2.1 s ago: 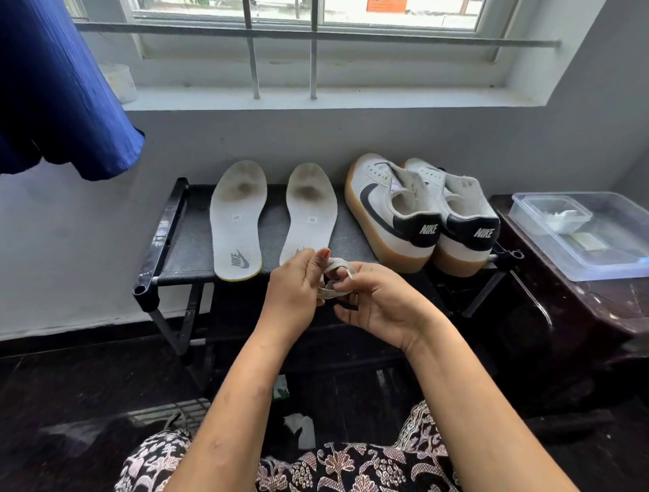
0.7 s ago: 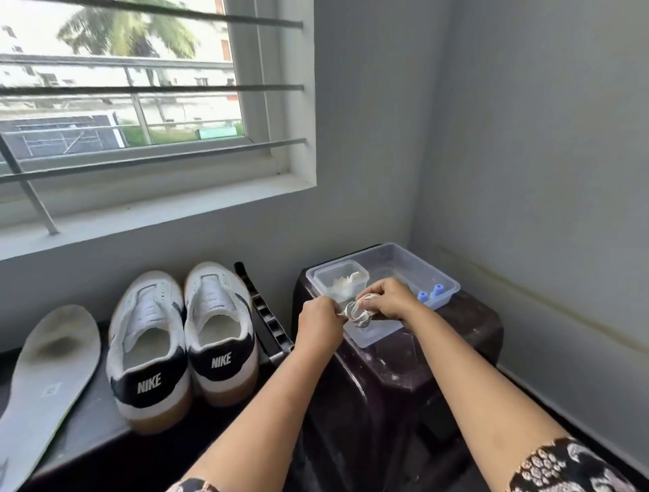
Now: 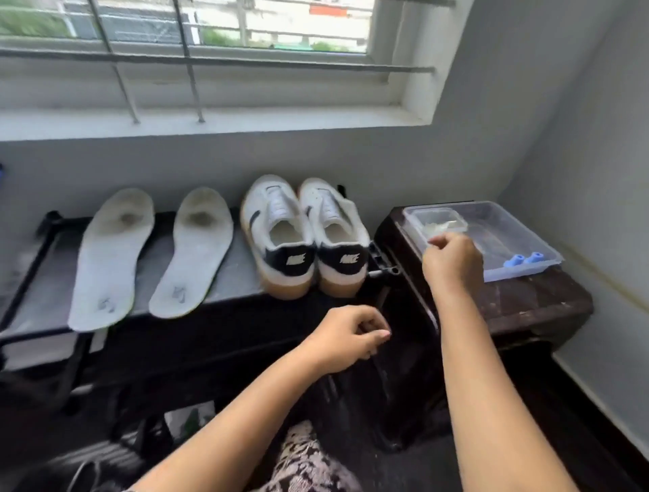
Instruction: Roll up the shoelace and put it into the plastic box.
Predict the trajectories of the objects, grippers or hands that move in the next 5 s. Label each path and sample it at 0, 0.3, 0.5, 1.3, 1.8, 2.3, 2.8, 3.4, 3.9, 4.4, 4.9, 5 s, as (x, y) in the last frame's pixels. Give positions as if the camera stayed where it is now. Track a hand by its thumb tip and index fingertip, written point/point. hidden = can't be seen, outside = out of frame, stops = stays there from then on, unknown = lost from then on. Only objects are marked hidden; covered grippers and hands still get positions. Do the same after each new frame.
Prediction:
white shoelace: (85, 475) (85, 475) (85, 475) outside outside outside outside (192, 328) (241, 349) (208, 393) (182, 311) (160, 305)
left hand: (387, 333)/(387, 336) (139, 435)/(138, 443) outside outside outside outside outside (69, 268)/(101, 255) (152, 319)/(174, 322) (123, 284)/(143, 272) (130, 305)/(163, 295) (109, 288)/(141, 267)
right hand: (440, 250)/(430, 240) (169, 434)/(155, 446) outside outside outside outside outside (119, 280)/(115, 260) (192, 286)/(181, 305) (154, 322)/(145, 346) (174, 287)/(171, 305) (153, 307)/(155, 330)

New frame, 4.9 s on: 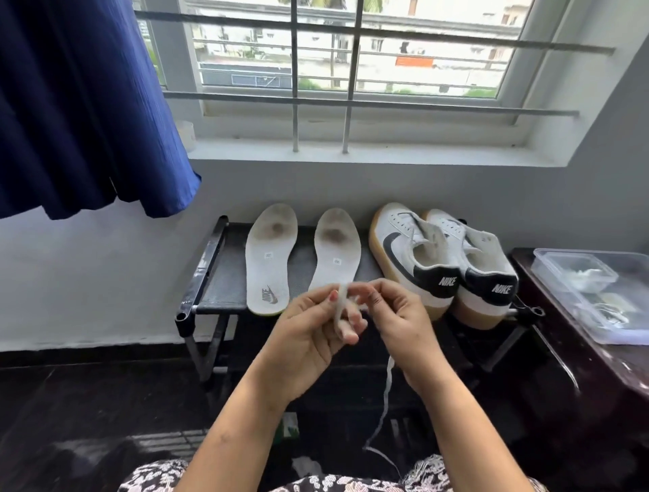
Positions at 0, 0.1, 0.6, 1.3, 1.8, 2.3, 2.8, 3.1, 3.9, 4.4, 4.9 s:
white shoelace: (353, 309) (332, 301) (367, 314) (353, 305) (350, 323) (315, 293) (346, 317) (306, 286) (303, 285) (337, 331) (301, 290)
left hand: (345, 293)/(372, 289) (323, 277)/(347, 263) (365, 303)/(393, 304) (347, 296)/(377, 284) (343, 316)/(367, 321) (308, 283)/(323, 266) (347, 310)/(371, 306) (299, 280)/(317, 265) (296, 279)/(311, 262) (336, 324)/(361, 327) (293, 284)/(312, 271)
right hand: (361, 286)/(351, 302) (340, 300)/(336, 322) (376, 280)/(366, 291) (365, 289)/(352, 297) (361, 292)/(354, 311) (322, 325)/(326, 350) (361, 287)/(351, 301) (314, 329)/(319, 352) (320, 316)/(317, 340) (358, 300)/(356, 316) (312, 329)/(309, 341)

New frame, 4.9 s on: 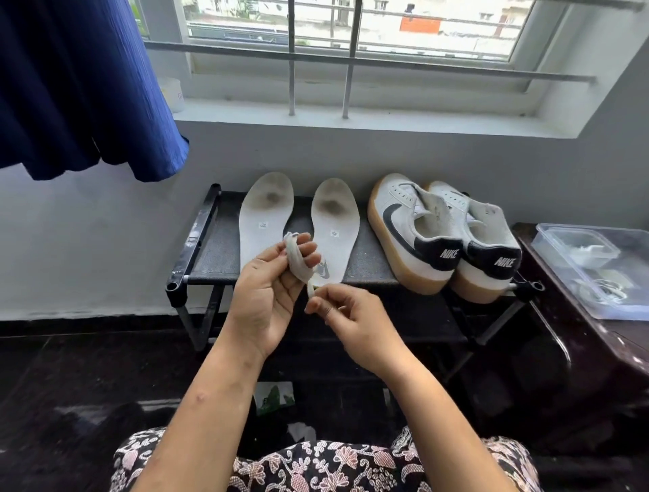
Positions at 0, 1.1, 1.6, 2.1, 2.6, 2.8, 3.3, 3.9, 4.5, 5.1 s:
white shoelace: (297, 260) (342, 304) (325, 299) (338, 295) (348, 288) (346, 291) (341, 292) (351, 289) (345, 291) (341, 290)
left hand: (289, 253)/(309, 240) (342, 276)/(362, 300) (331, 269)/(339, 289) (333, 280)/(331, 296) (341, 272)/(339, 291) (339, 271)/(346, 286) (342, 266)/(357, 278) (348, 270)/(361, 283) (337, 269)/(356, 285) (338, 269)/(353, 280)
right hand: (309, 300)/(305, 312) (345, 277)/(343, 282) (328, 300)/(331, 250) (346, 294)/(331, 281) (348, 290)/(344, 287) (344, 302)/(334, 292) (347, 276)/(341, 268) (376, 261)/(356, 268) (377, 254)/(378, 245) (347, 278)/(344, 268)

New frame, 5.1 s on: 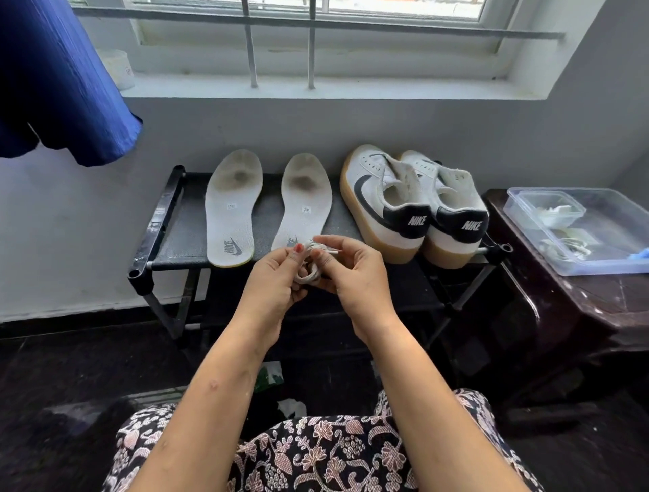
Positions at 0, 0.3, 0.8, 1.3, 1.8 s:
white shoelace: (309, 264) (348, 258) (597, 203) (617, 233) (593, 253)
left hand: (304, 243)/(320, 253) (345, 247)/(349, 247) (583, 204)/(577, 197) (567, 227)/(571, 222) (556, 238)/(561, 236)
right hand: (314, 251)/(311, 242) (353, 245)/(353, 236) (603, 189)/(618, 190) (615, 221)/(618, 224) (597, 251)/(587, 247)

